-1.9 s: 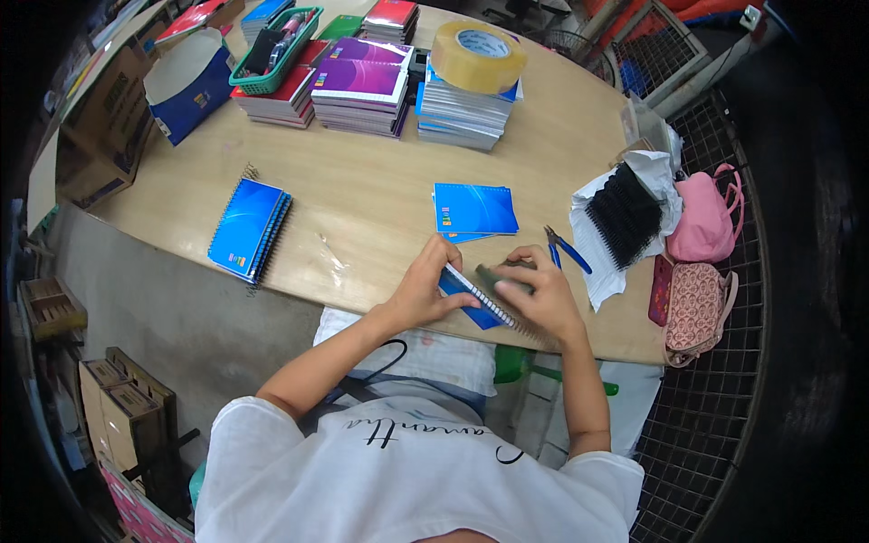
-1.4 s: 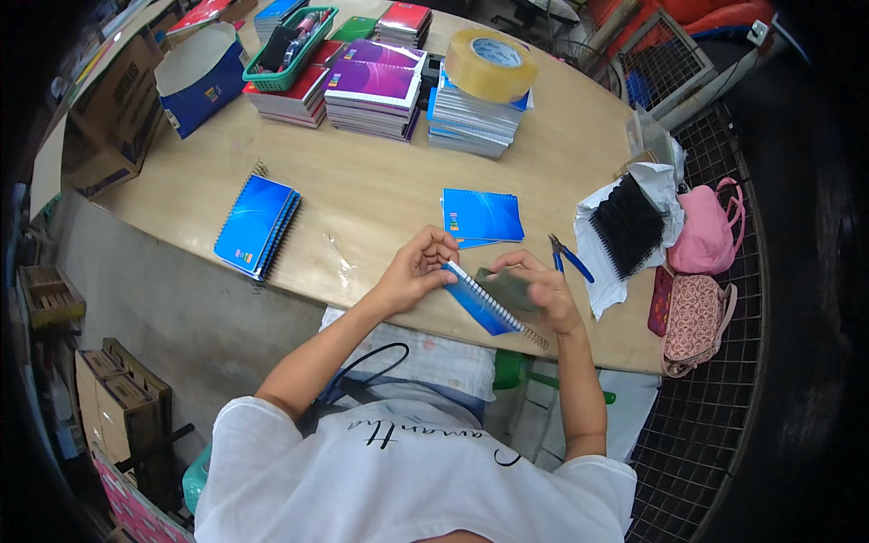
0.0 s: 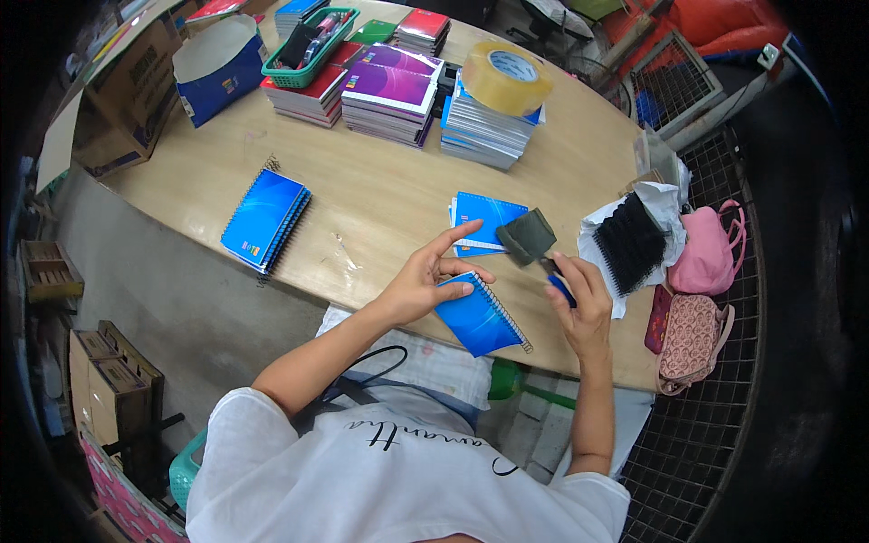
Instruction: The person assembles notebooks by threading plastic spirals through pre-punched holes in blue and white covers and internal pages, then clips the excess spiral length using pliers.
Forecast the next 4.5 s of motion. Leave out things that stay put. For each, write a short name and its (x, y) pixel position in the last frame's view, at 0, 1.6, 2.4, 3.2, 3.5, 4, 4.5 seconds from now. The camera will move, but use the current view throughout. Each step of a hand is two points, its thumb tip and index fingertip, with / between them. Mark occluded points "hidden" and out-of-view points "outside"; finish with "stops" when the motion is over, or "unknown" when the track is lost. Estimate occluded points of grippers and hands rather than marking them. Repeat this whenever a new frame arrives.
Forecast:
small blue notebook: (478, 318) (261, 217) stops
small blue notebook: (490, 219) (490, 219) (500, 247) (473, 273) stops
dark green rubber pad: (525, 236) (571, 223) stops
blue-handled pliers: (558, 281) (539, 278) (570, 287) stops
left hand: (475, 292)/(474, 223) (356, 183)/(371, 148) (462, 236)/(471, 199) (457, 267)/(461, 254) stops
right hand: (545, 293)/(557, 256) (534, 281)/(557, 245) (514, 259)/(539, 230) (597, 260)/(606, 255) (608, 262)/(612, 253) (530, 287)/(526, 277) (520, 295)/(524, 277)

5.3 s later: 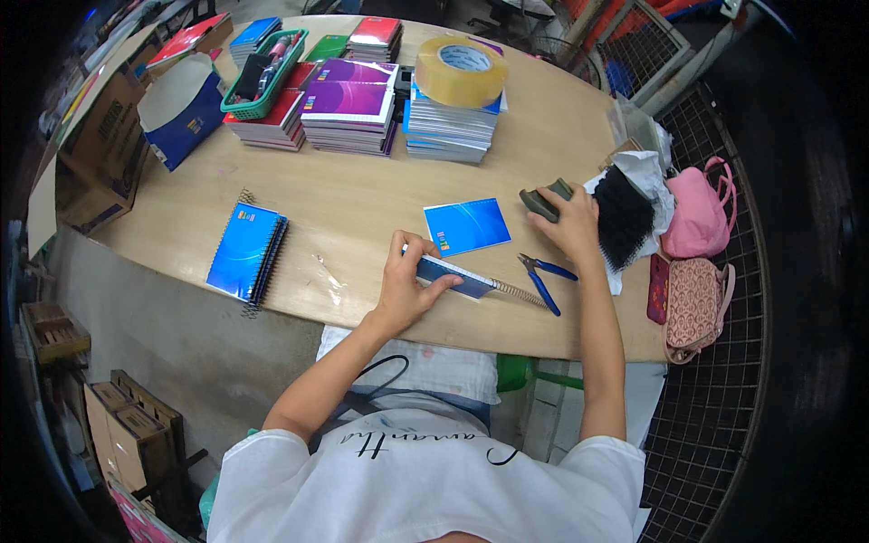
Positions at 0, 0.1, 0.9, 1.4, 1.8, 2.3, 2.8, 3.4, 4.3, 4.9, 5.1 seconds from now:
small blue notebook: (451, 277) (452, 279) (471, 295) (466, 303) (466, 299) (470, 312) (467, 308) (458, 312) (251, 247) (244, 249) (244, 249)
dark green rubber pad: (546, 201) (543, 241) (507, 282) (478, 265) (528, 224) (524, 219) stops
blue-handled pliers: (542, 276) (542, 276) (542, 276) (542, 276) (542, 276) (543, 272) (497, 295) (473, 301) (541, 281) (553, 279) (553, 279)
black spiral coil: (517, 292) (516, 300) (508, 313) (474, 301) (481, 287) (489, 300) (484, 296) (479, 302) (227, 233) stops
left hand: (459, 282)/(438, 255) (458, 281)/(435, 254) (473, 299)/(452, 263) (441, 275)/(432, 239) (445, 275)/(435, 227) (449, 277)/(430, 212) (450, 278)/(422, 212) (451, 279)/(418, 210) (221, 274)/(209, 251) (436, 218)/(436, 196) (438, 220)/(444, 199)
right hand: (537, 221)/(546, 194) (532, 251)/(523, 225) (521, 275)/(497, 267) (484, 272)/(473, 258) (526, 251)/(543, 217) (547, 276)/(560, 250) (513, 293)/(514, 255) (503, 291)/(500, 266) (548, 282)/(557, 263) (487, 240)/(500, 228) (493, 240)/(512, 215)

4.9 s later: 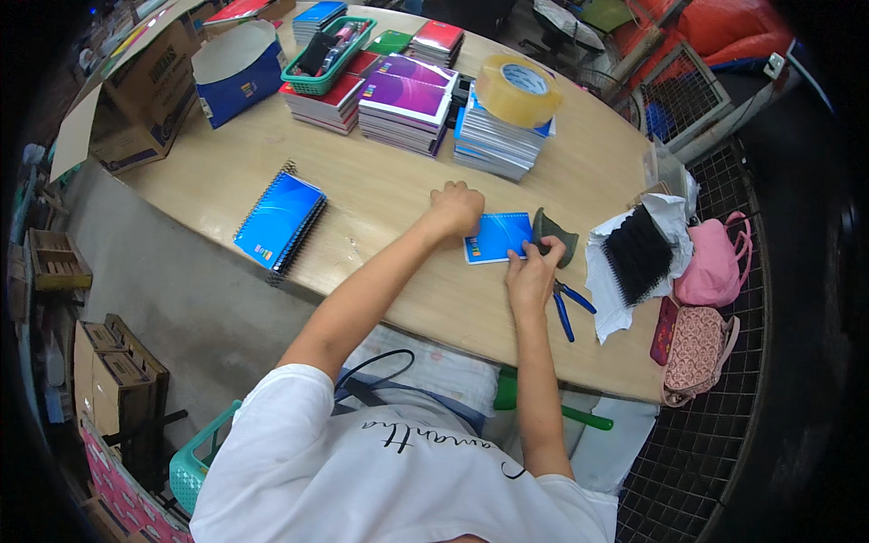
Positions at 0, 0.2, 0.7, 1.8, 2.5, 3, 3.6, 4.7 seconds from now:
small blue notebook: (498, 236) (504, 236) (493, 283) (487, 285) (487, 283) (490, 283) (477, 281) (482, 291)
dark green rubber pad: (554, 236) (554, 236) (554, 236) (554, 236) (554, 236) (554, 236) (554, 239) (514, 285)
black spiral coil: hidden hidden hidden (537, 294) (532, 302) (535, 299) (537, 310) (512, 311)
left hand: (467, 226)/(470, 205) (471, 228)/(479, 209) (466, 281)/(484, 256) (481, 285)/(473, 268) (482, 281)/(473, 265) (482, 279)/(474, 265) (487, 291)/(467, 259) (485, 295)/(468, 262)
right hand: (512, 255)/(526, 246) (519, 256)/(540, 235) (511, 290)/(527, 273) (540, 305)/(539, 290) (535, 306)/(534, 300) (522, 303)/(526, 281) (551, 261)/(555, 241) (528, 296)/(509, 281)

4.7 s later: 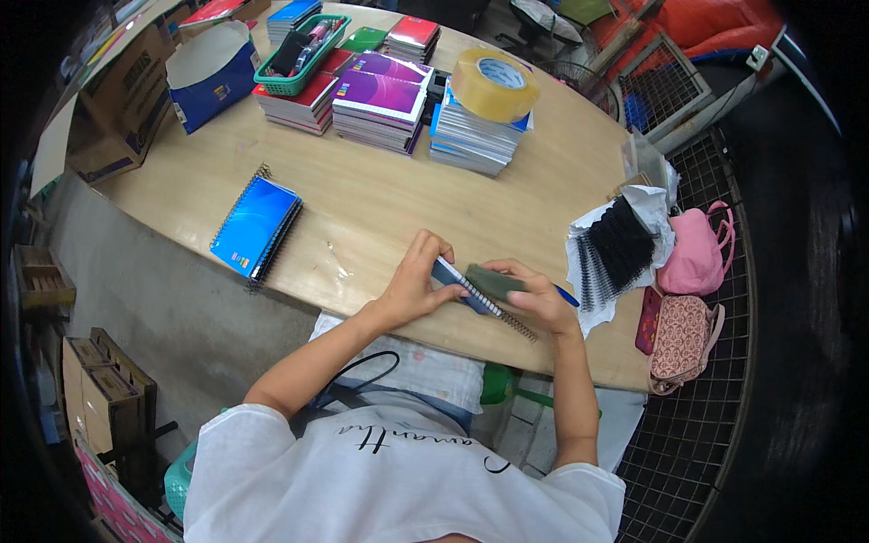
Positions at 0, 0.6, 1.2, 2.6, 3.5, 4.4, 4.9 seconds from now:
small blue notebook: (463, 289) (461, 294) (456, 291) (239, 234) (254, 224) stops
dark green rubber pad: (496, 282) (482, 269) (495, 245) stops
blue-handled pliers: (563, 293) (563, 293) (545, 292) (560, 293) (555, 298) stops
large roll of packing tape: (494, 86) (494, 86) (494, 86) (494, 86) (494, 86) (487, 76) (581, 113)
black spiral coil: (494, 308) (476, 296) (481, 278) (292, 215) (292, 241) (273, 233) (273, 233)
left hand: (467, 293)/(448, 260) (440, 273)/(436, 230) (450, 274)/(451, 221) (236, 180)/(246, 166) (248, 199)/(249, 174) (410, 207)/(396, 155) (454, 183)/(426, 136)
right hand: (510, 292)/(490, 278) (502, 280)/(478, 254) (543, 305)/(564, 279) (556, 301)/(567, 281) (315, 218)/(348, 195) (489, 108)/(498, 74) (567, 133)/(584, 117)

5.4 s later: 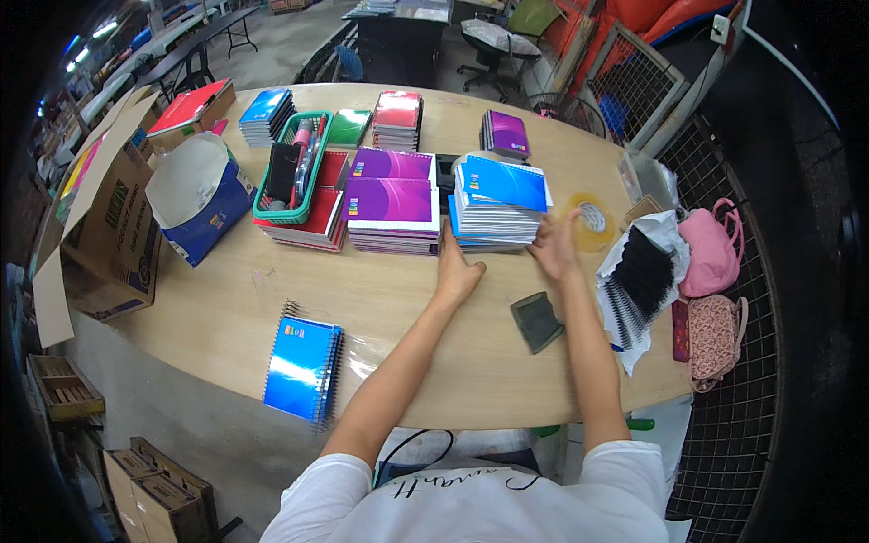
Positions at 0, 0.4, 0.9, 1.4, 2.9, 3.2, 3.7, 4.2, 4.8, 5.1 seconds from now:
small blue notebook: (504, 182) (529, 215) (561, 244) (561, 244) (524, 248) (502, 336) (517, 340) stops
dark green rubber pad: (538, 322) (538, 322) (538, 322) (538, 322) (537, 332) (586, 277) (591, 287) stops
large roll of packing tape: (588, 223) (588, 223) (588, 218) (396, 159) (386, 177) stops
stack of unbound blue notebooks: (498, 209) (528, 244) (554, 269) stops
black spiral coil: hidden hidden hidden hidden hidden hidden hidden (616, 294) (576, 349) (578, 357)
left hand: (480, 264)/(445, 218) (491, 294)/(472, 245) (480, 314)/(473, 259) (487, 304)/(485, 268) (509, 252)/(513, 209) (481, 334)/(493, 315) (511, 343)/(522, 328) (510, 341)/(514, 332) (527, 344)/(513, 329) (528, 344)/(514, 329)
right hand: (580, 208)/(533, 208) (588, 236)/(532, 232) (584, 222)/(586, 209) (402, 187)/(396, 157) (536, 357)/(539, 321) (581, 287)/(585, 265) (552, 337)/(545, 329) (622, 301)/(628, 295) (580, 351)/(576, 341) (576, 359)/(575, 351)

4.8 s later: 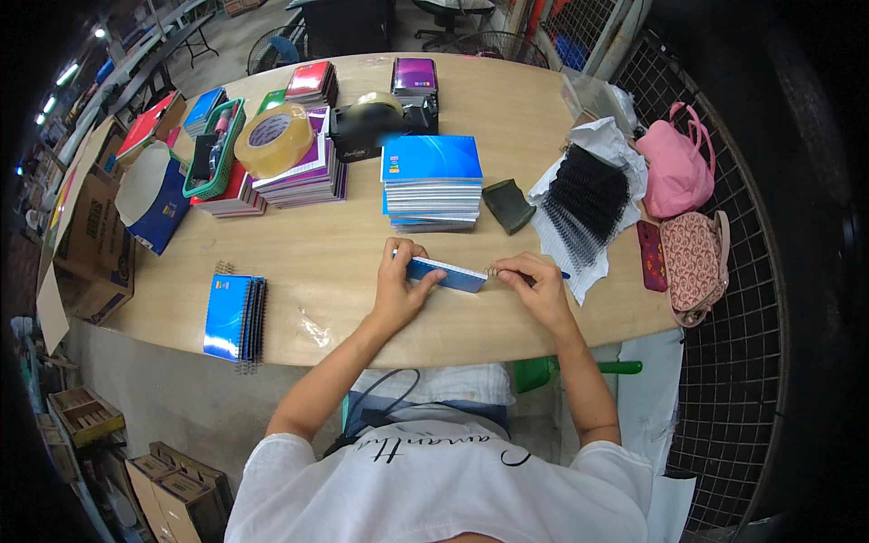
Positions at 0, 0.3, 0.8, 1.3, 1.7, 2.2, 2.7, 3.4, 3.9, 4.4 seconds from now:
small blue notebook: (444, 274) (443, 275) (447, 277) (446, 281) (447, 284) (450, 285) (451, 290) (449, 296) stops
dark green rubber pad: (508, 205) (508, 205) (508, 205) (506, 207) (505, 271) (494, 272) (468, 272) (505, 272) (489, 271) (468, 267)
black spiral coil: (498, 274) (500, 282) (497, 282) (514, 299) (509, 302) (510, 310) (499, 310) (474, 296) (492, 300) (481, 293)
left hand: (441, 273)/(421, 259) (442, 273)/(422, 258) (443, 276)/(423, 263) (450, 283)/(427, 263) (449, 288)/(421, 263) (453, 288)/(424, 264) (454, 291)/(428, 266) (429, 281)/(425, 269) stops
right hand: (503, 275)/(497, 264) (498, 285)/(495, 276) (481, 288)/(487, 276) (515, 230)/(495, 194) (528, 289)/(497, 267) (511, 272)/(489, 270) (485, 271)/(470, 266) (534, 247)/(499, 266) (477, 274)/(469, 272) (472, 259)/(460, 261)

